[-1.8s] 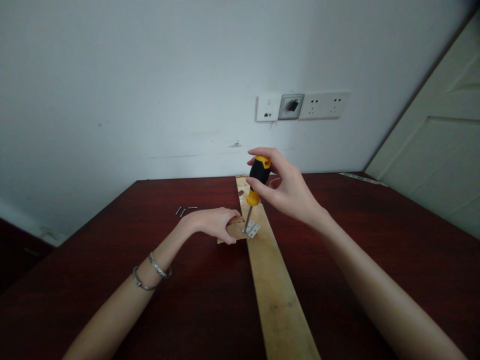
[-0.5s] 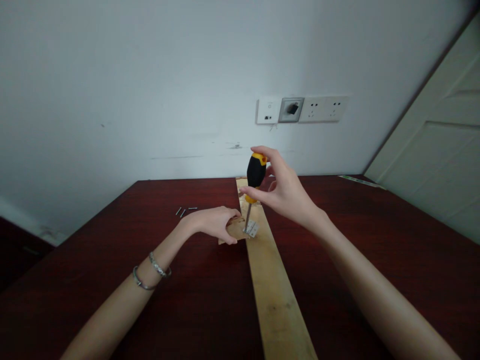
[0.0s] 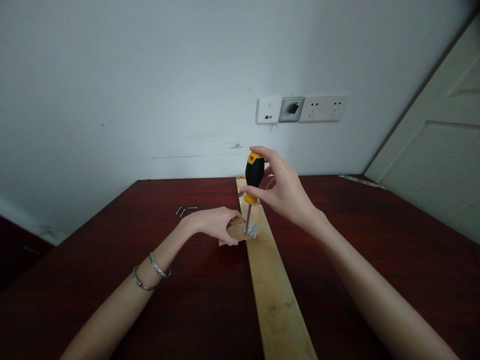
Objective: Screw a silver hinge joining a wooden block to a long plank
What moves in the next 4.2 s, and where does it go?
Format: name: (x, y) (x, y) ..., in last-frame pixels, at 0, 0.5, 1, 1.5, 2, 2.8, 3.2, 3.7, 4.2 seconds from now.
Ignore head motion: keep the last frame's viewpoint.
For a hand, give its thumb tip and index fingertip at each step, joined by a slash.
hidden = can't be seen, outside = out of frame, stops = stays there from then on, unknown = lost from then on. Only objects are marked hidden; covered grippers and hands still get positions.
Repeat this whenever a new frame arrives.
yellow and black screwdriver: (252, 188) (255, 188) (252, 187) (253, 189) (252, 190) (254, 187) (253, 188) (252, 185) (259, 179)
right hand: (247, 189)/(250, 151) (248, 184)/(250, 150) (253, 184)/(251, 149) (250, 181)/(252, 154) (246, 182)/(251, 157) (256, 178)/(263, 141) (249, 180)/(255, 148) (246, 182)/(255, 145) (256, 172)/(271, 130)

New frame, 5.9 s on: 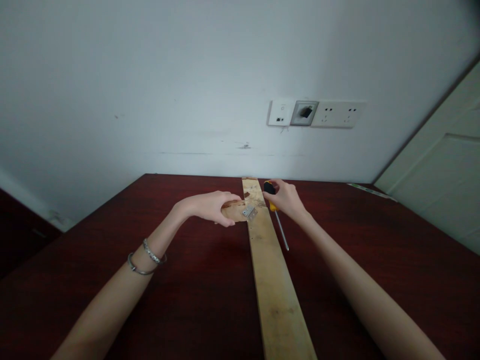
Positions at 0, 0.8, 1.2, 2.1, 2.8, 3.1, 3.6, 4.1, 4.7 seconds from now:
yellow and black screwdriver: (274, 208) (267, 219) stops
right hand: (266, 192)/(268, 184) (260, 207)/(263, 198) (258, 203)/(264, 197) (247, 217)/(248, 203) (251, 226)/(250, 214) (253, 225)/(250, 213) (252, 221)/(246, 207) (252, 220)/(245, 206) (253, 223)/(247, 214)

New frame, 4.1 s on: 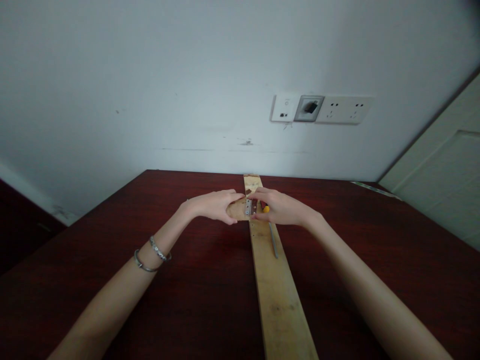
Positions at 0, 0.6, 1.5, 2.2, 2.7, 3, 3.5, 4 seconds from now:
small wooden block: (237, 210) (237, 213) (237, 216) (220, 213) (198, 197) (164, 209) (157, 221) (149, 225)
silver hinge: (250, 207) (250, 211) (252, 201) (252, 198) (249, 198) (239, 199) (207, 196) (193, 199)
silver screw: hidden hidden hidden hidden (249, 207) (238, 209) (206, 204) (191, 208)
left hand: (235, 223)/(246, 203) (234, 225)/(245, 207) (237, 227)/(247, 208) (219, 225)/(226, 207) (199, 204)/(202, 192) (168, 215)/(165, 210) (159, 230)/(164, 213) (192, 220)/(193, 214)
right hand: (254, 217)/(246, 202) (254, 220)/(249, 211) (256, 211)/(247, 196) (256, 207)/(249, 193) (252, 208)/(246, 193) (242, 210)/(236, 194) (208, 205)/(205, 191) (192, 208)/(190, 198)

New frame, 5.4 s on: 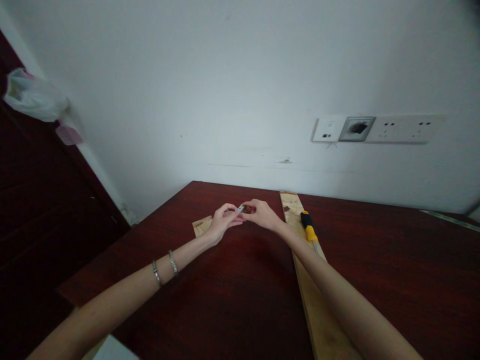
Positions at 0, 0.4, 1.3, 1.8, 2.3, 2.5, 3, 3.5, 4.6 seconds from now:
yellow and black screwdriver: (311, 235) (311, 235) (311, 235) (311, 236) (338, 237) (357, 240) (360, 244) (314, 253) (270, 249)
silver hinge: (240, 209) (235, 216) (235, 233) stops
long wooden plank: (313, 279) (313, 279) (313, 279) (313, 279) (313, 279) (320, 281) (313, 282) (279, 216) (244, 171)
left hand: (241, 211)/(237, 211) (231, 203)/(231, 203) (218, 207)/(219, 201) (239, 205)/(241, 199) (309, 228)/(291, 214) (331, 246)/(298, 214) (326, 246)/(297, 213) (292, 188)/(275, 159) (228, 188)/(253, 162)
right hand: (240, 214)/(242, 212) (235, 222)/(238, 221) (235, 241)/(236, 225) (304, 222)/(314, 219) (328, 224)/(329, 227) (349, 227)/(349, 228) (350, 231)/(348, 231) (304, 242)/(307, 245) (275, 239)/(277, 236)

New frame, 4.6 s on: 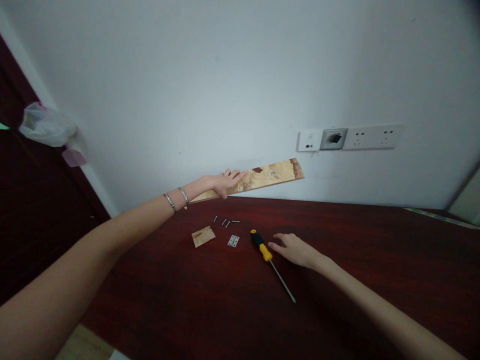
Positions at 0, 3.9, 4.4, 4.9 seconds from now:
yellow and black screwdriver: (266, 254) hidden (195, 253) (195, 253)
long wooden plank: (236, 182) (219, 205) stops
left hand: (224, 198)/(246, 173) (217, 224)/(221, 223) (219, 228)/(219, 224) unknown

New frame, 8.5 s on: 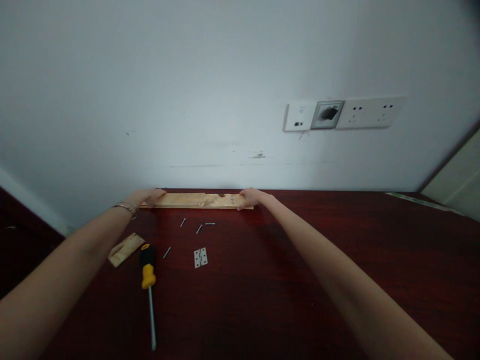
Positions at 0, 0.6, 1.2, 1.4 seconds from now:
long wooden plank: (193, 200) (195, 196) (216, 190) (228, 194)
left hand: (153, 207)/(166, 197) (151, 203)/(164, 190) (174, 206)/(184, 183) (185, 211)/(193, 188)
right hand: (239, 211)/(241, 200) (248, 206)/(249, 193) (303, 195)/(290, 172) (320, 194)/(303, 175)

